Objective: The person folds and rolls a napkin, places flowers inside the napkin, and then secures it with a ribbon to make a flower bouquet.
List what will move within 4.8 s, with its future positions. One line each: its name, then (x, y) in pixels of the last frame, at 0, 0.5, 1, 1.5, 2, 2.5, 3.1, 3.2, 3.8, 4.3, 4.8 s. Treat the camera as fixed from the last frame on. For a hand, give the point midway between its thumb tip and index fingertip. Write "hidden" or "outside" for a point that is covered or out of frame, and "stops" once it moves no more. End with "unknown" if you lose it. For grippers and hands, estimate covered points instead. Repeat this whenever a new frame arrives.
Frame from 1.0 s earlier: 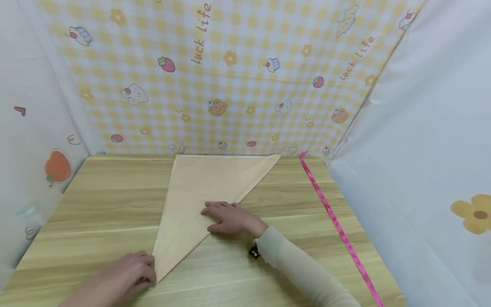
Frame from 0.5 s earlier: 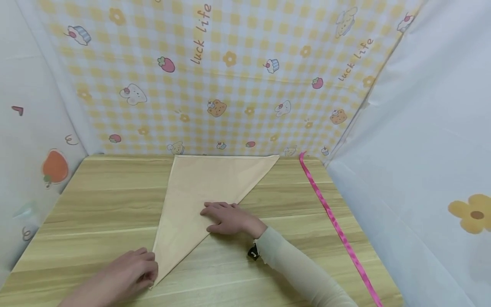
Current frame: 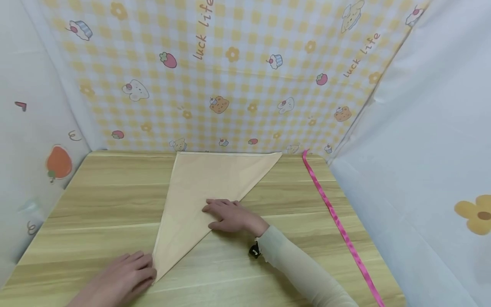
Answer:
left hand: (148, 286) (151, 289) (154, 292) (155, 279) (156, 278) (158, 276) (159, 275) stops

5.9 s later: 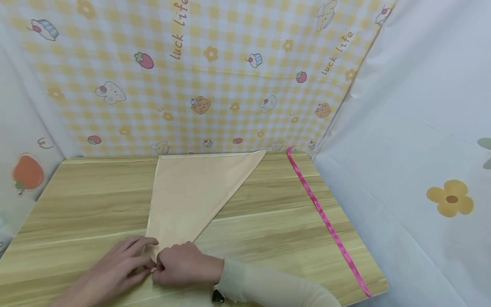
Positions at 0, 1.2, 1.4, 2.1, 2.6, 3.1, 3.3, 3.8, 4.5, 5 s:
left hand: (150, 275) (151, 267) (151, 267) (157, 265) (157, 261) (158, 262) (158, 261) (156, 259) (157, 256) (159, 253)
right hand: (159, 277) (157, 273) (160, 273) (164, 269) (165, 266) (165, 264) (165, 263) (167, 265) (169, 261) (167, 260)

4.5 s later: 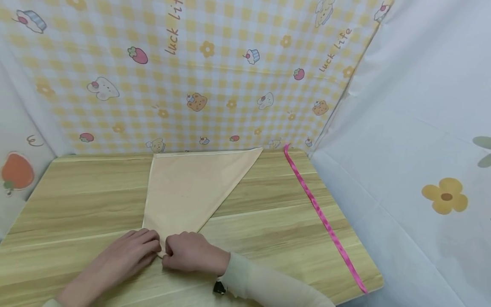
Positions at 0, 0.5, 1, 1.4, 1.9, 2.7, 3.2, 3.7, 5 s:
left hand: (153, 256) (155, 253) (156, 252) (155, 253) (154, 257) (158, 254) (157, 251) (154, 254) (164, 243)
right hand: (166, 261) (163, 260) (165, 258) (167, 258) (167, 266) (165, 260) (165, 257) (167, 258) (172, 252)

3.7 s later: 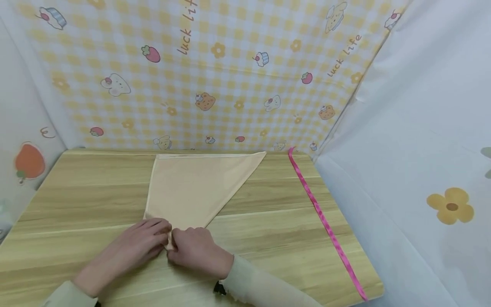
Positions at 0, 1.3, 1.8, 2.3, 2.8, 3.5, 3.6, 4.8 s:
left hand: (158, 248) (168, 237) (168, 238) (169, 237) (169, 233) (172, 233) (172, 232) (174, 228)
right hand: (171, 253) (176, 247) (180, 247) (178, 245) (181, 246) (182, 240) (182, 241) (186, 236)

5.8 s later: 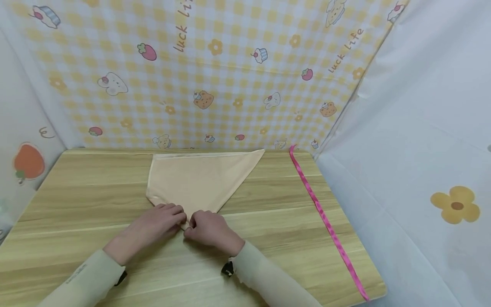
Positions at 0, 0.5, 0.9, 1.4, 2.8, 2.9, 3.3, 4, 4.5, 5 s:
peach cloth napkin: (194, 182) (195, 181) (195, 181) (196, 179) (200, 179) stops
left hand: (177, 225) (178, 226) (179, 223) (180, 224) (186, 218) (187, 217) (190, 214) stops
right hand: (187, 235) (188, 231) (189, 233) (190, 230) (195, 225) (196, 225) (200, 225) (202, 221) (203, 218) (205, 215)

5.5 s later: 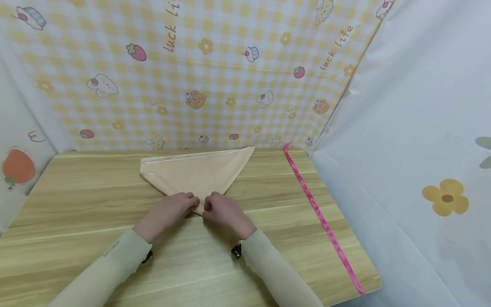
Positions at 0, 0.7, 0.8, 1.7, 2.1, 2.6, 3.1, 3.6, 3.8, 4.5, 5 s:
right hand: (202, 215) (202, 214) (202, 214) (200, 217) (202, 214) (200, 213) (201, 214) (202, 209) (203, 207) (203, 202) (203, 209)

